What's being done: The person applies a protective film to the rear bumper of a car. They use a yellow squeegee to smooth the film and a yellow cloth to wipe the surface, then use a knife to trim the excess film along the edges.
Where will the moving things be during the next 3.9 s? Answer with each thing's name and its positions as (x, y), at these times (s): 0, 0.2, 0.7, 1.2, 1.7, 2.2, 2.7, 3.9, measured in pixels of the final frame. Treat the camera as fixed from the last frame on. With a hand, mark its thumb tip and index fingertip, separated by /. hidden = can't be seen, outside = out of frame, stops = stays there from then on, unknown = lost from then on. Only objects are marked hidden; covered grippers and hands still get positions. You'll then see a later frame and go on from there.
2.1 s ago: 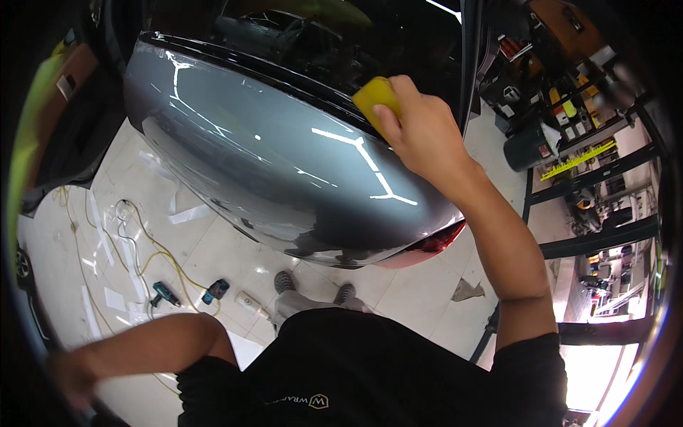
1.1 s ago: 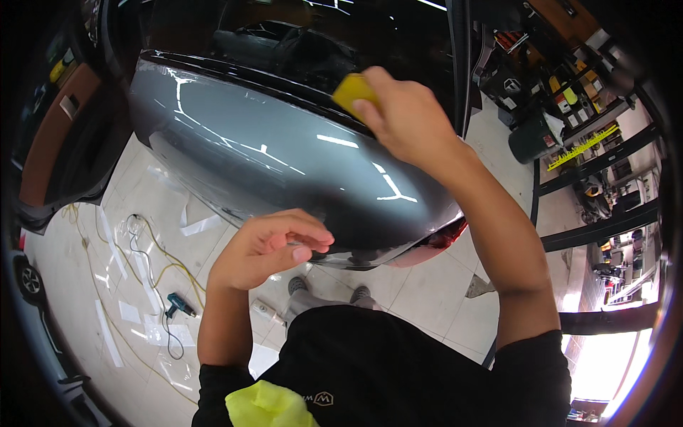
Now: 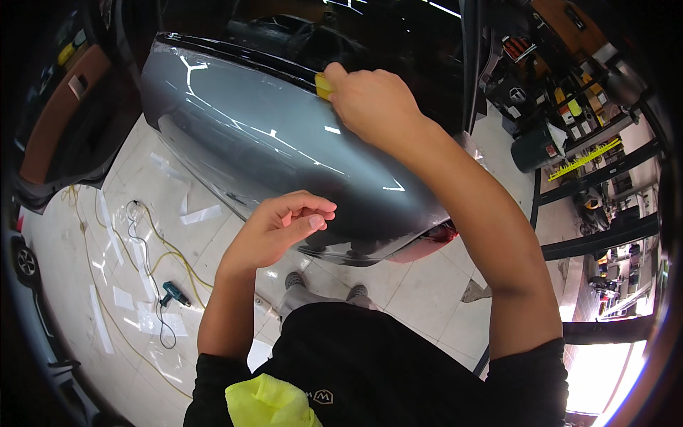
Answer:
yellow microfiber cloth: (270, 404) (270, 404) (273, 420) (236, 148) (431, 196) (376, 292) (392, 289) (190, 82)
yellow squeegee: (324, 86) (369, 81) (343, 76) (463, 131) (552, 163) (411, 122) (419, 122) (485, 143)
left hand: (317, 226)/(330, 214) (281, 320)/(317, 294) outside (201, 114)/(204, 96) (481, 245)/(488, 233) (365, 293)/(370, 280) (376, 286)/(382, 278) (216, 67)/(216, 51)
right hand: (337, 94)/(347, 81) (364, 85)/(376, 73) (353, 81)/(346, 64) (481, 137)/(484, 120) (561, 167)/(560, 147) (462, 148)/(465, 114) (454, 143)/(450, 111) (503, 166)/(516, 154)

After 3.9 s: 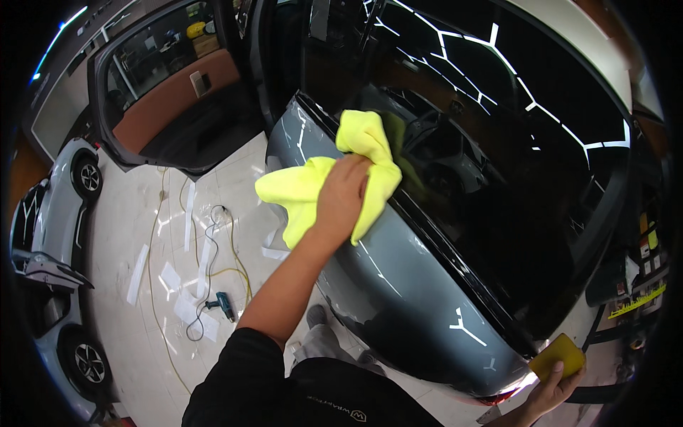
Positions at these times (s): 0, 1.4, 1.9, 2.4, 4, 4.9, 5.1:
yellow microfiber cloth: (331, 176) (269, 131) hidden hidden hidden hidden hidden
yellow squeegee: (557, 359) (315, 113) (170, 55) (271, 302) stops
slim utility knife: hidden hidden hidden hidden (426, 367) (329, 121) (331, 119)
left hand: (365, 179)/(369, 161) (259, 110)/(266, 110) unknown
right hand: (564, 360)/(579, 349) (321, 127)/(326, 117) (161, 86)/(164, 75) (256, 309)/(257, 312) (399, 378)/(403, 380) (343, 142)/(341, 123) (342, 138)/(340, 119)

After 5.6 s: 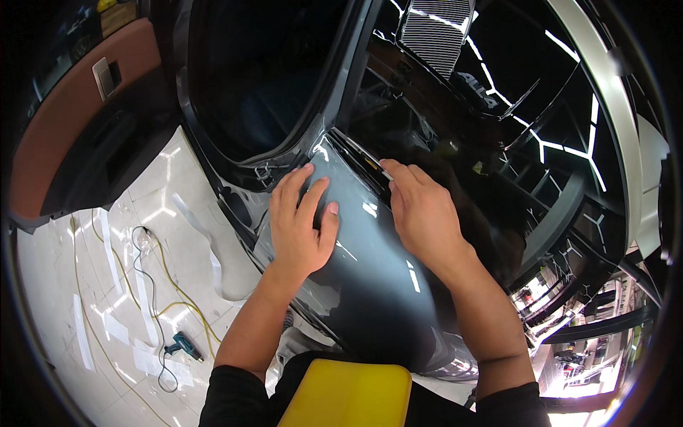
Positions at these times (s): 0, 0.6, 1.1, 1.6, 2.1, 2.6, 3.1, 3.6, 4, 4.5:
slim utility knife: (369, 159) (379, 164) (405, 190) (427, 214) (451, 244) (468, 265) (482, 280) (495, 297) (508, 303) (519, 314)
left hand: (328, 205)/(324, 180) (326, 200)/(323, 177) (324, 197)/(322, 173) (318, 192)/(315, 168) (311, 187)/(309, 163) (305, 180)/(301, 157) (298, 177)/(297, 150) (295, 174)/(289, 146) (296, 178)/(285, 149) (299, 210)/(281, 177)
right hand: (397, 193)/(388, 164) (412, 198)/(400, 172) (437, 222)/(427, 198) (459, 248)/(450, 226) (477, 273)/(471, 252) (494, 293)/(487, 273) (503, 306)/(499, 286) (513, 320)/(510, 303) (522, 325)/(520, 310) (530, 332)/(529, 318)

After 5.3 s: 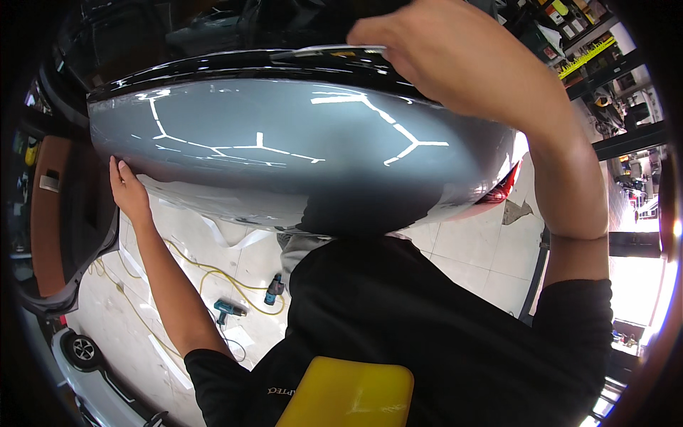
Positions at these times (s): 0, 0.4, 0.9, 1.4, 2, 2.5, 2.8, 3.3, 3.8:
slim utility knife: (333, 50) (348, 60) (397, 71) (447, 83) (482, 89) (499, 55) (496, 46) (485, 57) (513, 65)
left hand: (122, 162)/(116, 157) (153, 199)/(146, 194) (171, 206)/(164, 201) (164, 204)/(158, 199) (145, 197)/(140, 192) (121, 168)/(116, 161) (117, 116)/(115, 110) (129, 78)/(129, 72) (160, 9)/outside
right hand: (400, 56)/(375, 44) (404, 68)/(377, 53) (453, 81)/(430, 63) (502, 104)/(487, 84) (531, 115)/(518, 90) (543, 79)/(529, 63) (538, 71)/(523, 51) (532, 81)/(514, 56) (547, 81)/(532, 62)

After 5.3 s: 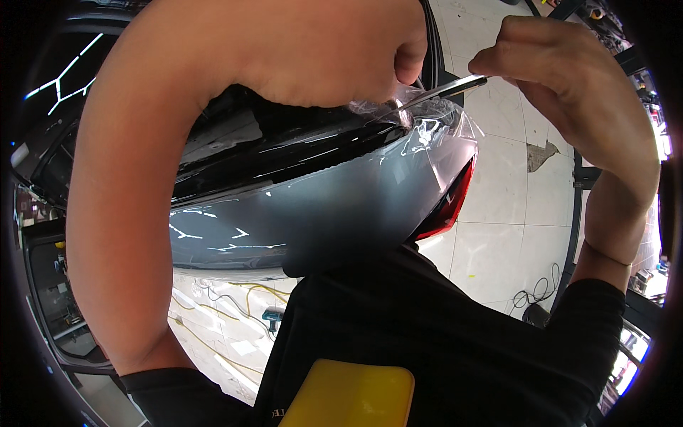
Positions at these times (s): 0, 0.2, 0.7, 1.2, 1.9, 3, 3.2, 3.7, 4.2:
slim utility knife: (448, 90) (458, 85) (455, 82) (533, 61) (489, 122) (509, 124) (546, 144) (488, 309) (351, 315)
clear film strip: (376, 109) (379, 110) (381, 118) (398, 112) (410, 71) (88, 160) (70, 199) (121, 189) (75, 199)
left hand: (391, 64)/(380, 84) (387, 69)/(389, 84) (375, 91)/(400, 68) (384, 108)/(394, 78) (390, 127)/(395, 110) unknown
right hand: (511, 82)/(486, 67) (517, 81)/(493, 66) (527, 82)/(506, 67) (586, 87)/(576, 66) (472, 133)/(461, 135) (479, 142)/(475, 120) (512, 146)/(505, 126) (460, 272)/(454, 245) (330, 296)/(329, 278)

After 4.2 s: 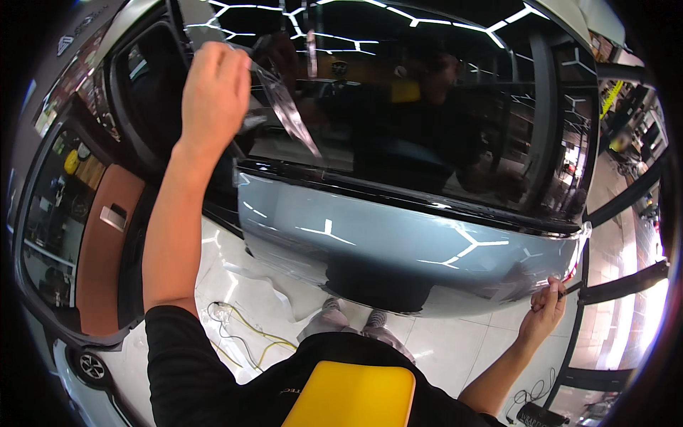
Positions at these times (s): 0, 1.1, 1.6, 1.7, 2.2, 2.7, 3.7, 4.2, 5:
yellow microfiber cloth: outside outside outside outside outside hidden (501, 303) (549, 273) (397, 261)
slim utility knife: (569, 290) (372, 350) hidden hidden hidden hidden hidden hidden hidden
clear film strip: (284, 107) (165, 110) hidden hidden hidden hidden hidden hidden hidden
left hand: (243, 65)/(241, 59) (151, 96)/(149, 97) (203, 249)/(203, 251) (211, 279)/(211, 280) (156, 99)/(156, 82) unknown
right hand: (555, 286)/(549, 280) (362, 362)/(370, 350) (342, 373)/(347, 368) (349, 365)/(354, 362) (374, 355)/(378, 356) (373, 344)/(386, 336) (543, 273)/(552, 271) (560, 247)/(562, 237) (379, 219)/(389, 213)

